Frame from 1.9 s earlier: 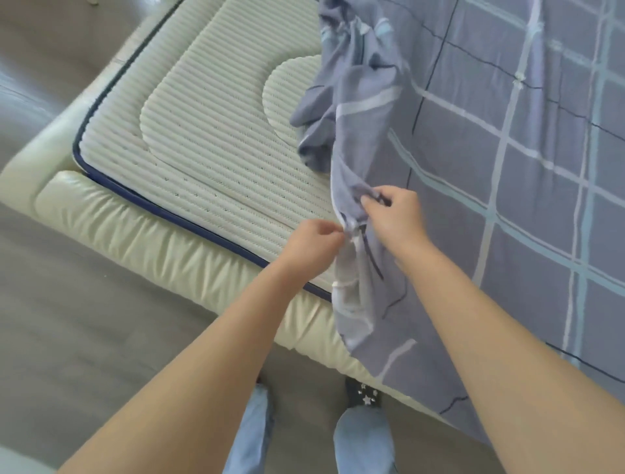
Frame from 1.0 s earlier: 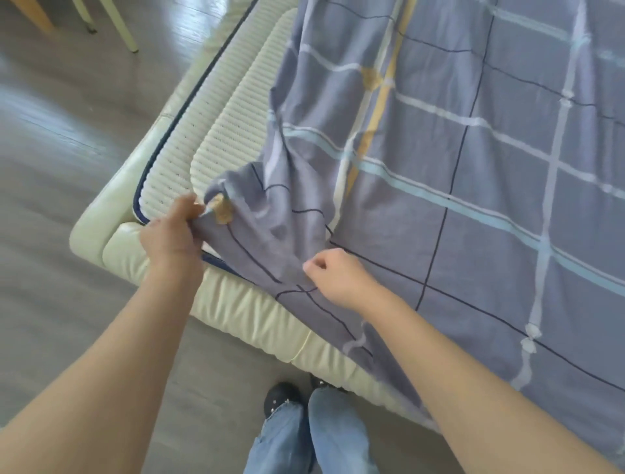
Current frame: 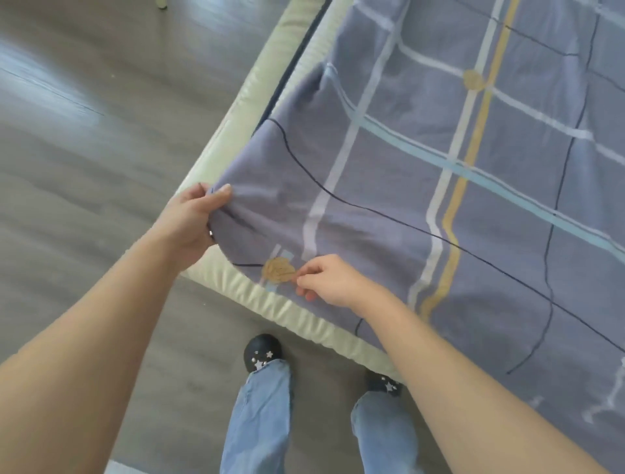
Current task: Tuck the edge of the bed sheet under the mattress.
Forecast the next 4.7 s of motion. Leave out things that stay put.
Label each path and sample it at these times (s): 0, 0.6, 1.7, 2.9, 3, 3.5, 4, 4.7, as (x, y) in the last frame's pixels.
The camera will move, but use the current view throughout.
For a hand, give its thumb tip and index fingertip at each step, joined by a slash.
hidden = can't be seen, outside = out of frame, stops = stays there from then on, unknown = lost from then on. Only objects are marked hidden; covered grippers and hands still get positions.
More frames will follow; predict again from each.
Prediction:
purple plaid bed sheet: (439, 166) (392, 158) (316, 158) (395, 241) (397, 242) (437, 208) (363, 176) (306, 178)
left hand: (232, 186)/(217, 198) (230, 203)/(247, 209) (64, 207)/(53, 198) (237, 244)/(236, 253) (218, 241)/(215, 247) (246, 236)/(247, 239) (178, 205)/(163, 185) (146, 183)/(139, 186)
right hand: (301, 280)/(292, 286) (257, 167)/(267, 202) (276, 226)/(271, 237) (355, 291)/(354, 292) (339, 295)/(334, 292) (396, 298)/(382, 297) (292, 231)/(282, 229) (256, 211)/(249, 211)

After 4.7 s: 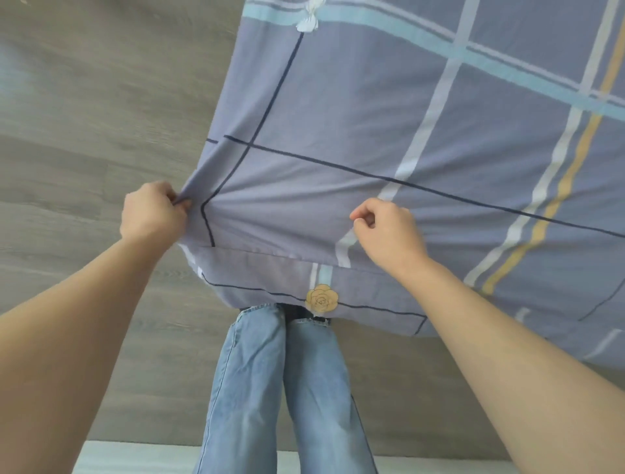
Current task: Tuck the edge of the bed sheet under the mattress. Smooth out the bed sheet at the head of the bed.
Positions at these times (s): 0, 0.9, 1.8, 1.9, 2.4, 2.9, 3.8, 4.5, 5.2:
purple plaid bed sheet: (420, 156) (430, 145) (423, 175) (422, 176) outside stops
left hand: (186, 201)/(179, 208) (233, 145)/(227, 151) (217, 230)/(199, 238) (207, 233)/(192, 241) (234, 179)/(233, 156) unknown
right hand: (362, 219)/(348, 219) (365, 165)/(356, 171) (367, 234)/(378, 231) (365, 242)/(369, 238) (437, 218)/(401, 201) unknown

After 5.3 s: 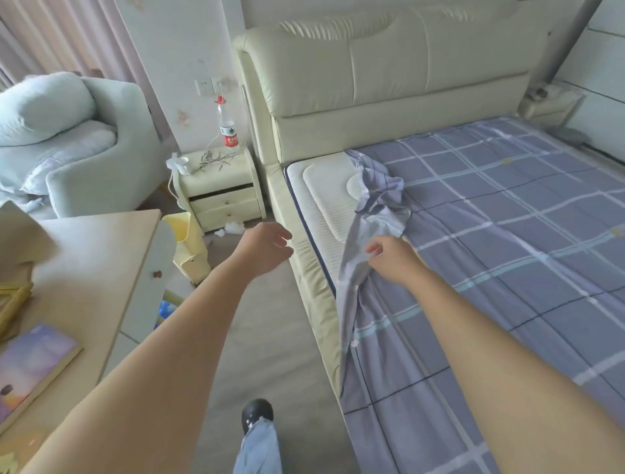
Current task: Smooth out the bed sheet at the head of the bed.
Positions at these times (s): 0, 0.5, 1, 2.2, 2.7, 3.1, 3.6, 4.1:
purple plaid bed sheet: (488, 264) (488, 264) (488, 264) (391, 262) (383, 237) (380, 235) (356, 215) (349, 188)
left hand: (289, 248)/(290, 237) (297, 214)/(302, 211) (306, 270)/(309, 270) (326, 276)/(322, 278) (317, 250)/(316, 249) (302, 239)/(304, 243) (305, 208)/(308, 210) (317, 182)/(317, 184)
right hand: (374, 254)/(365, 250) (353, 237)/(351, 236) (358, 281)/(361, 283) (340, 254)/(340, 259) (312, 261)/(313, 262) (348, 236)/(351, 235) (325, 215)/(328, 216) (312, 191)/(315, 190)

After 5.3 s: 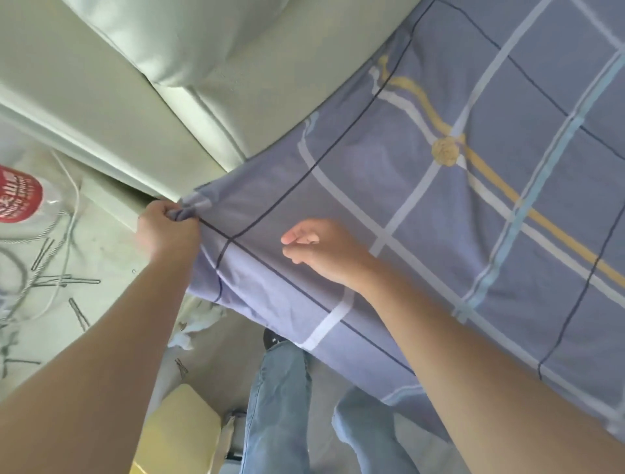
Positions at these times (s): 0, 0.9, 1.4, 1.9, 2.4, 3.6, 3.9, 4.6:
purple plaid bed sheet: (439, 205) (437, 241) (459, 262) (490, 222) (439, 191) (418, 194) (428, 188) (446, 176)
left hand: (183, 217)/(188, 213) (334, 250)/(318, 265) (282, 256)/(285, 265) (307, 216)/(306, 198) (312, 169)/(292, 146) (264, 190)/(253, 187) (284, 194)/(275, 186) (357, 95)/(342, 78)
right hand: (285, 249)/(280, 243) (424, 321)/(443, 320) (406, 316)/(406, 321) (420, 283)/(406, 280) (379, 212)/(366, 208) (357, 200)/(351, 192) (369, 185)/(368, 164) (395, 146)/(386, 142)

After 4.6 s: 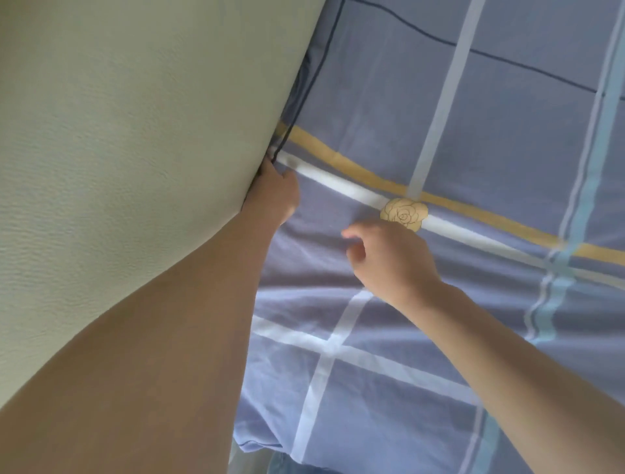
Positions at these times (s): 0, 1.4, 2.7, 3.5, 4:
purple plaid bed sheet: (449, 235) (493, 134) (489, 126) (459, 205) (424, 294)
left hand: (284, 168)/(259, 150) (305, 79)/(278, 78) (289, 104)/(267, 103) (232, 282)/(212, 257) (222, 357)/(200, 325)
right hand: (358, 239)/(344, 229) (400, 123)/(397, 96) (392, 131)/(388, 100) (346, 307)/(336, 256) (359, 364)/(341, 310)

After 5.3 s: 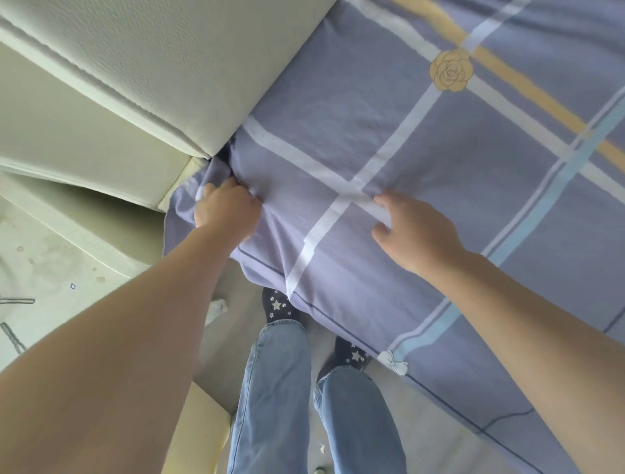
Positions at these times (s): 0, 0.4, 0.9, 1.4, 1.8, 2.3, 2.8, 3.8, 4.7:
purple plaid bed sheet: (439, 186) (469, 194) (522, 156) (522, 156) (565, 14) outside outside (541, 33) (497, 122)
left hand: (249, 194)/(246, 193) (263, 184)/(258, 211) (289, 141)/(275, 164) outside outside outside outside outside (312, 104)/(291, 71)
right hand: (379, 218)/(378, 190) (391, 266)/(409, 271) (399, 232)/(388, 232) (440, 108)/(448, 103) outside outside outside outside (376, 161)/(390, 130)

